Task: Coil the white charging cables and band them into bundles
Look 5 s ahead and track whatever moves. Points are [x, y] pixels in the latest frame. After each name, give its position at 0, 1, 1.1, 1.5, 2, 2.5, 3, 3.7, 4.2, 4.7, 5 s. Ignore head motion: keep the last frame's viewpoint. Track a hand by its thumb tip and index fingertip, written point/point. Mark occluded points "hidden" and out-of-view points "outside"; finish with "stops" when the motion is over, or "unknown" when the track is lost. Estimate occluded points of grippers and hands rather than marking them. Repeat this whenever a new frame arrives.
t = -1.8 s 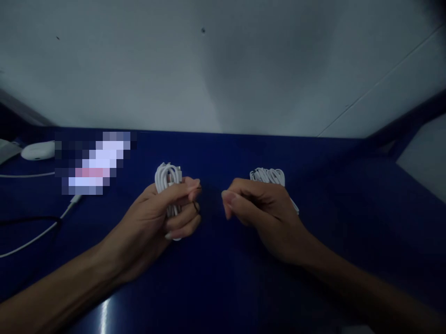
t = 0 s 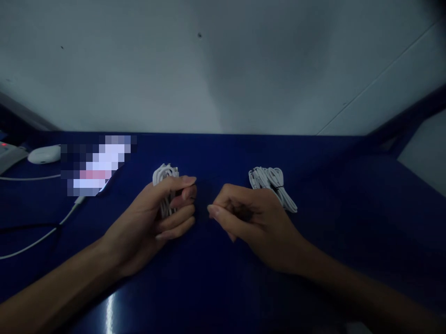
coiled white charging cable: [167, 194] [169, 188] [170, 188] [168, 184] [166, 184] [161, 181] [162, 179] [169, 185] [167, 181] [171, 182] [172, 182]
black twist tie: [203, 201] [206, 186] [207, 186] [211, 191] [211, 192] [210, 193] [208, 192] [209, 195] [207, 193] stops
left hand: [200, 179]/[180, 204] [204, 180]/[189, 200] [204, 182]/[189, 200] [204, 180]/[203, 199] [204, 188]/[198, 199] [203, 191]/[191, 200] [202, 184]/[191, 194] [209, 183]/[198, 195] [204, 177]/[195, 195] [204, 185]/[193, 197] [205, 185]/[193, 194]
right hand: [207, 208]/[227, 231] [219, 186]/[212, 189] [215, 189]/[213, 194] [209, 191]/[214, 197] [207, 201]/[208, 206] [208, 199]/[207, 206] [202, 207]/[203, 197] [205, 203]/[207, 210] [209, 198]/[211, 209] [211, 194]/[213, 206] [213, 194]/[213, 204]

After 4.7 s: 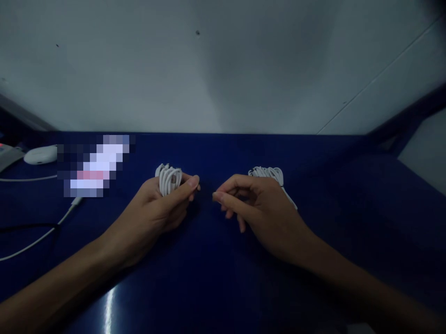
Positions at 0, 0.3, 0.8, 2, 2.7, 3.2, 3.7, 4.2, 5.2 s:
coiled white charging cable: [170, 183] [171, 183] [169, 181] [166, 184] [168, 182] [172, 184] [191, 195] [203, 199] [207, 201]
black twist tie: [208, 191] [207, 191] [208, 190] [209, 191] [209, 188] [215, 181] hidden hidden hidden
left hand: [203, 185]/[192, 197] [205, 186]/[193, 194] [205, 182]/[194, 189] [207, 183]/[196, 188] [208, 180]/[197, 189] [205, 180]/[200, 182] [198, 181]/[211, 172] [216, 191]/[219, 177] [218, 200]/[215, 180]
right hand: [211, 194]/[213, 206] [213, 194]/[213, 205] [212, 194]/[213, 206] [213, 194]/[218, 210] [215, 193]/[218, 209] [227, 189]/[236, 202] [226, 191]/[236, 207] [226, 188]/[223, 191] [214, 193]/[216, 192]

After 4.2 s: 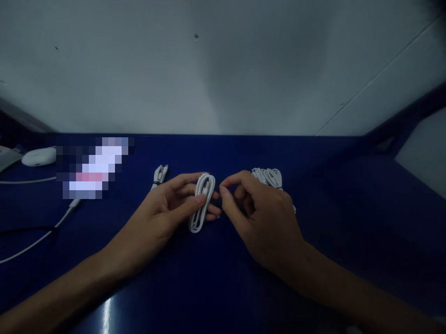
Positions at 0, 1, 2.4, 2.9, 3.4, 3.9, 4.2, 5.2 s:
left hand: [214, 194]/[217, 179] [216, 203]/[213, 183] [208, 193]/[198, 182] [202, 185]/[189, 177] [203, 187]/[189, 175] [210, 195]/[196, 181] [211, 201]/[189, 182] [210, 200]/[188, 183]
right hand: [224, 191]/[222, 194] [212, 196]/[214, 195] [203, 195]/[210, 200] [212, 183]/[217, 191] [210, 187]/[210, 187] [211, 187]/[211, 185] [204, 204]/[203, 192] [199, 212]/[201, 204]

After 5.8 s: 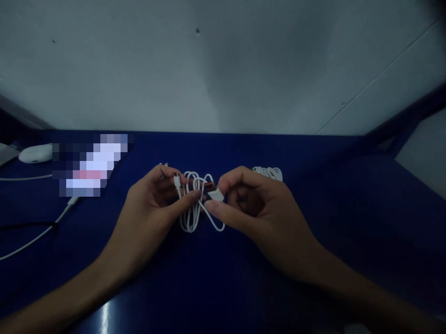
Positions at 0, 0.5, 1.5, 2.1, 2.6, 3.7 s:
coiled white charging cable: [199, 200] [202, 200] [208, 193] [209, 195] [210, 197] [214, 201]
left hand: [208, 195]/[188, 184] [197, 177]/[208, 182] [197, 181]/[208, 174] [197, 184]/[211, 178] [202, 184]/[216, 180] [203, 187]/[216, 182]
right hand: [203, 208]/[217, 204] [210, 184]/[208, 199] [217, 174]/[223, 208] [207, 188]/[209, 209] [207, 191]/[213, 214] [205, 192]/[207, 210]

